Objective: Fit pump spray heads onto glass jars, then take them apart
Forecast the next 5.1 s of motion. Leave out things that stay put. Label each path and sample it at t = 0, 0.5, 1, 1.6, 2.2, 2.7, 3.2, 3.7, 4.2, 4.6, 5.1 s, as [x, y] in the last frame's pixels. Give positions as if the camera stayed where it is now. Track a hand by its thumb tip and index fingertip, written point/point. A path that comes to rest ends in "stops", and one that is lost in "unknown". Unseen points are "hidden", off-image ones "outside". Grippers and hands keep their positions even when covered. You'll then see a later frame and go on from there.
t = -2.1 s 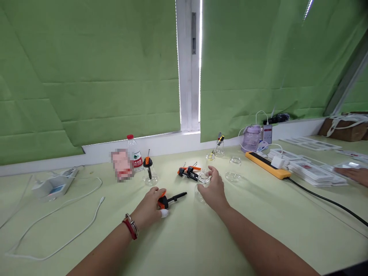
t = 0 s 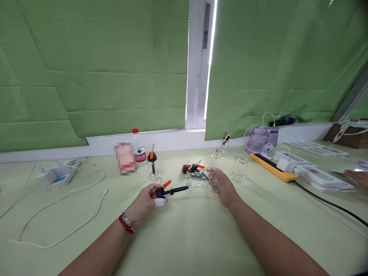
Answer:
black and orange pump spray head: [164, 192] [165, 194] [168, 198] [168, 199] [166, 203] [168, 203] [165, 199] stops
clear glass jar: [202, 181] [194, 190] [190, 196] [188, 198] [187, 200] [189, 204] [185, 199] stops
left hand: [167, 201]/[164, 189] [170, 203]/[166, 190] [173, 208]/[171, 194] [175, 209]/[169, 196] [176, 214]/[175, 194] [176, 217]/[176, 194] [175, 210]/[173, 191] [175, 213]/[174, 193] [174, 213]/[173, 193] [173, 208]/[171, 191] [174, 209]/[172, 192]
right hand: [216, 169]/[209, 171] [202, 180]/[199, 181] [198, 183]/[196, 185] [197, 186]/[193, 186] [196, 192]/[191, 186] [195, 186]/[189, 195] [196, 195]/[190, 182] [198, 183]/[188, 188] [196, 186]/[188, 190] [197, 194]/[190, 179] [196, 187]/[188, 182]

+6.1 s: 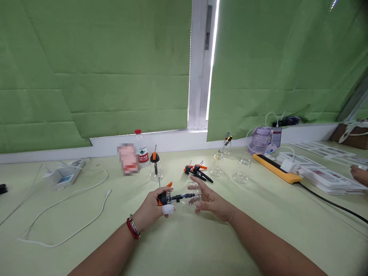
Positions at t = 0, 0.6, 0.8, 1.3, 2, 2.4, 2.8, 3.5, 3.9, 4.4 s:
right hand: [197, 204]/[193, 178] [198, 190]/[190, 193] [200, 198]/[193, 179] [199, 187]/[192, 195] [198, 195]/[190, 187] [198, 189]/[190, 188] [197, 199]/[191, 181] [199, 188]/[190, 187] [197, 193]/[190, 187] [200, 188]/[191, 185]

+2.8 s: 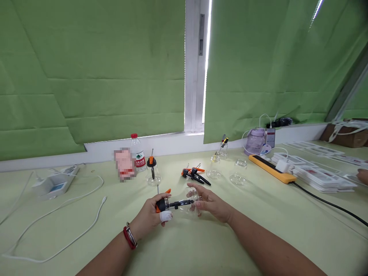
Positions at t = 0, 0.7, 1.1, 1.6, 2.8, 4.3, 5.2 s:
right hand: [195, 203]/[188, 185] [197, 192]/[188, 191] [195, 197]/[188, 192] [198, 192]/[189, 189] [196, 195]/[189, 199] [198, 214]/[190, 185] [197, 191]/[190, 200]

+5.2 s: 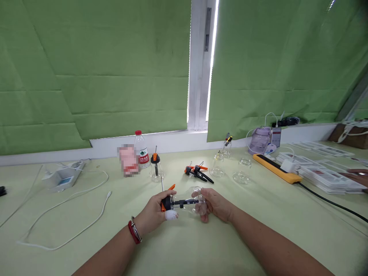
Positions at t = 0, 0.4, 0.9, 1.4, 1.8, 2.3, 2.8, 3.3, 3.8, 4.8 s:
black and orange pump spray head: [169, 203] [167, 200] [169, 201] [170, 204] [170, 205] [173, 192] [178, 171] [174, 159] stops
clear glass jar: [191, 202] [188, 199] [190, 200] [189, 202] [190, 203] [184, 200] [178, 185] [175, 173] [173, 171] [173, 171]
black and orange pump spray head: [190, 171] [190, 171] [190, 171] [190, 171] [190, 171] [190, 171] [190, 171] [190, 171] [190, 171] [190, 202]
left hand: [178, 215]/[177, 195] [176, 210]/[175, 192] [178, 213]/[176, 194] [178, 216]/[176, 192] [179, 219]/[177, 194] [179, 198]/[174, 178] [180, 178]/[177, 163] [176, 163]/[174, 151] [187, 176]/[195, 166] [181, 210]/[194, 204]
right hand: [201, 188]/[193, 196] [201, 202]/[193, 180] [198, 192]/[191, 190] [199, 191]/[192, 193] [199, 191]/[191, 194] [192, 196]/[186, 199] [194, 195]/[192, 190] [194, 196]/[191, 191] [193, 197]/[189, 191] [235, 163]/[253, 158]

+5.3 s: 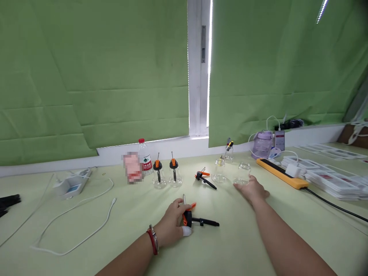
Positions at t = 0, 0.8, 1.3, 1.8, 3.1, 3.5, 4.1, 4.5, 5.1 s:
black and orange pump spray head: [191, 219] [166, 200] [162, 197] [170, 205] [172, 206] [173, 209] [174, 211] [168, 204] [170, 207]
clear glass jar: [242, 176] [211, 182] [205, 196] [197, 203] [194, 206] [193, 209] [196, 213] [190, 206] [191, 208]
left hand: [190, 234]/[193, 207] [168, 208]/[167, 193] [163, 200]/[164, 192] [174, 212]/[172, 199] [176, 214]/[175, 200] [177, 217]/[175, 202] [179, 221]/[177, 205] [174, 212]/[171, 198] [175, 215]/[173, 200]
right hand: [235, 182]/[249, 176] [212, 194]/[212, 175] [215, 195]/[209, 184] [205, 203]/[201, 191] [203, 219]/[199, 194] [200, 210]/[198, 198] [203, 192]/[196, 209] [202, 204]/[195, 191] [200, 198]/[195, 203]

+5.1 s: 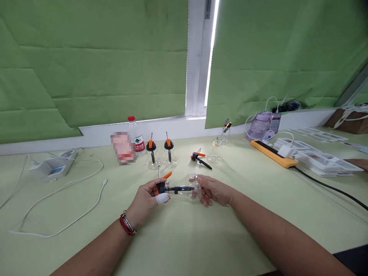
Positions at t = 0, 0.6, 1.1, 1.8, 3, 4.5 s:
right hand: [197, 178]/[191, 182] [198, 173]/[190, 188] [197, 180]/[189, 183] [198, 189]/[191, 168] [196, 186]/[188, 172] [197, 177]/[188, 180]

